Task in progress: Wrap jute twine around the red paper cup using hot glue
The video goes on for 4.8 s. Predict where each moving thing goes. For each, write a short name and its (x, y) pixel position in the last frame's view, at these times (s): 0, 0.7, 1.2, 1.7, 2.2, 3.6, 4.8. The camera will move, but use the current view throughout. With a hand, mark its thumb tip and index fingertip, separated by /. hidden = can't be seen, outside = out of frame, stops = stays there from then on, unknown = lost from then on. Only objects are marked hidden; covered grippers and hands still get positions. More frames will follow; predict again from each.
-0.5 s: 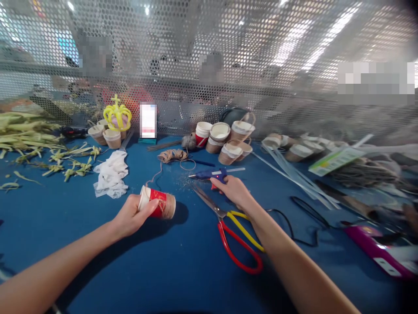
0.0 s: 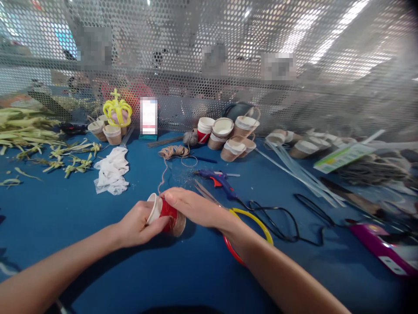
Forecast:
red paper cup partly wrapped in twine: (168, 216) (166, 217) (166, 217) (166, 217) (165, 217) (158, 197) (163, 199)
left hand: (166, 218)/(152, 233) (169, 209)/(166, 220) (169, 212)/(165, 223) (166, 215)/(159, 227) (166, 217)/(152, 229) (156, 188)/(165, 187) (164, 195)/(171, 193)
right hand: (165, 193)/(161, 210) (180, 177)/(180, 186) (176, 180)/(179, 191) (172, 186)/(177, 198) (169, 193)/(173, 202) (172, 189)/(173, 190) (181, 204)/(185, 209)

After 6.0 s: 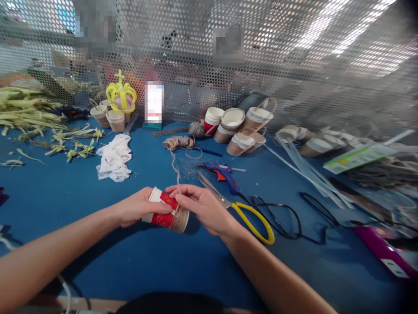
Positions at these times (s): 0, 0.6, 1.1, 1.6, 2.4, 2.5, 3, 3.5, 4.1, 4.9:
red paper cup partly wrapped in twine: (169, 211) (167, 210) (163, 196) (163, 198) (171, 206) (171, 211) (170, 206) (165, 196) stops
blue hot glue gun: (223, 173) (223, 173) (223, 173) (223, 173) (223, 173) (223, 173) (223, 173) (222, 172) (215, 187) (210, 214)
left hand: (173, 210)/(171, 210) (172, 206)/(172, 205) (167, 187)/(172, 187) (167, 189)/(172, 188) (177, 207)/(176, 212) (180, 205)/(175, 212) (172, 191)/(170, 205) (167, 191)/(160, 205) (165, 181)/(166, 190) (165, 179)/(167, 197)
right hand: (175, 195)/(170, 197) (176, 196)/(180, 203) (177, 198)/(177, 195) (176, 201)/(176, 201) (176, 195)/(164, 194) (172, 199)/(163, 198) (188, 185)/(181, 180) (222, 173)/(223, 176) (204, 201)/(202, 201) (202, 219)/(203, 219)

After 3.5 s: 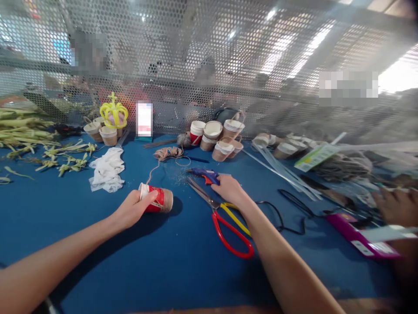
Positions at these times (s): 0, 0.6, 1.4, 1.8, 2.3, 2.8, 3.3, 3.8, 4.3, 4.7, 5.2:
blue hot glue gun: (209, 176) (201, 187) (199, 213) (199, 212) (201, 206) (200, 203) (201, 202) (201, 204) (201, 207) (201, 207) (198, 214)
left hand: (159, 194)/(153, 209) (157, 185)/(158, 195) (157, 184)/(159, 201) (156, 187)/(159, 204) (159, 191)/(160, 207) (160, 193)/(154, 211) (160, 194)/(155, 211) (161, 192)/(165, 205) (160, 191)/(167, 205) (160, 193)/(164, 208) (157, 191)/(151, 208)
right hand: (209, 177)/(210, 180) (193, 198)/(191, 201) (193, 218)/(194, 219) (194, 216)/(194, 220) (197, 213)/(195, 217) (196, 214)/(194, 216) (195, 209)/(200, 216) unknown

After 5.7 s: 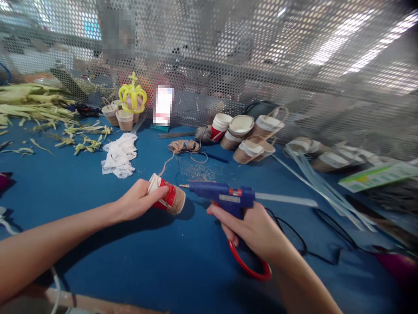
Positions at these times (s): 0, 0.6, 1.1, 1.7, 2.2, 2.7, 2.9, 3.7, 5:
red paper cup partly wrapped in twine: (168, 195) (168, 199) (170, 205) (166, 211) (167, 218) (171, 218) (172, 218) (172, 216) (160, 191)
blue hot glue gun: (225, 196) (234, 177) (238, 188) stops
left hand: (169, 188)/(155, 202) (168, 193)/(151, 205) (173, 199)/(160, 211) (174, 204)/(173, 206) (176, 211)/(173, 214) (177, 216)/(173, 218) (176, 216)/(172, 219) (173, 224)/(168, 228) (164, 180)/(169, 183)
right hand: (208, 206)/(221, 231) (233, 175)/(240, 189) (165, 178)/(162, 179) (193, 176)/(191, 178) (190, 178)/(189, 182) (185, 181)/(186, 186) (185, 181)/(186, 187) (178, 189)/(179, 197) (168, 195)/(173, 188)

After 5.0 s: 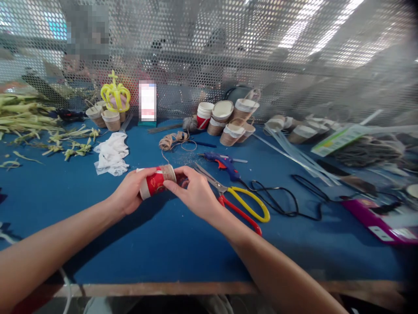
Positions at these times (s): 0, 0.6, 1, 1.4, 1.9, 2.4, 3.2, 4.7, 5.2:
red paper cup partly wrapped in twine: (157, 181) (159, 179) (164, 180) (167, 165) (161, 165) (162, 163) (164, 180) (166, 186) (160, 182)
blue hot glue gun: (223, 163) (223, 163) (223, 163) (223, 163) (223, 163) (223, 163) (223, 163) (224, 157) (213, 177)
left hand: (159, 169)/(164, 171) (157, 165)/(163, 170) (163, 168)/(170, 171) (164, 174)/(159, 165) (162, 173)/(152, 173) (164, 174)/(161, 169) (166, 176)/(168, 177) (170, 174)/(169, 188) (159, 172)/(159, 186)
right hand: (165, 182)/(168, 176) (175, 168)/(177, 177) (178, 167)/(183, 177) (183, 163)/(181, 168) (177, 166)/(178, 174) (179, 167)/(182, 173) (183, 181)/(187, 184) (221, 163)/(224, 164) (200, 186)/(200, 189)

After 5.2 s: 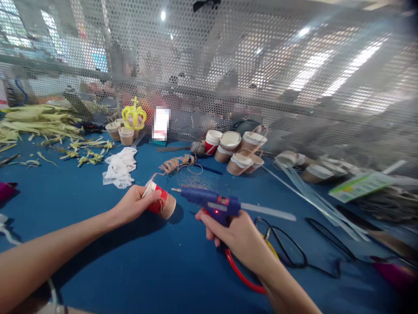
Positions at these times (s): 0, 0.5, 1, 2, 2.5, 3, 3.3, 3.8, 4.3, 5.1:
blue hot glue gun: (214, 204) (205, 214) (203, 223) (207, 218) (210, 213) (207, 218) (205, 226) (206, 224) (210, 210) (210, 208)
left hand: (161, 190)/(159, 205) (162, 190)/(170, 200) (161, 189)/(163, 204) (161, 195)/(164, 210) (161, 197)/(160, 212) (161, 193)/(166, 207) (161, 191)/(165, 206) (161, 193)/(164, 208) (160, 198)/(146, 214) (158, 201)/(143, 213)
right hand: (200, 212)/(200, 215) (193, 219)/(194, 221) (195, 226)/(195, 232) (199, 218)/(196, 226) (203, 229)/(198, 228) (198, 219)/(199, 226) (198, 229)/(202, 237) (200, 226)/(199, 235) (197, 216)/(204, 227) (197, 217)/(206, 226)

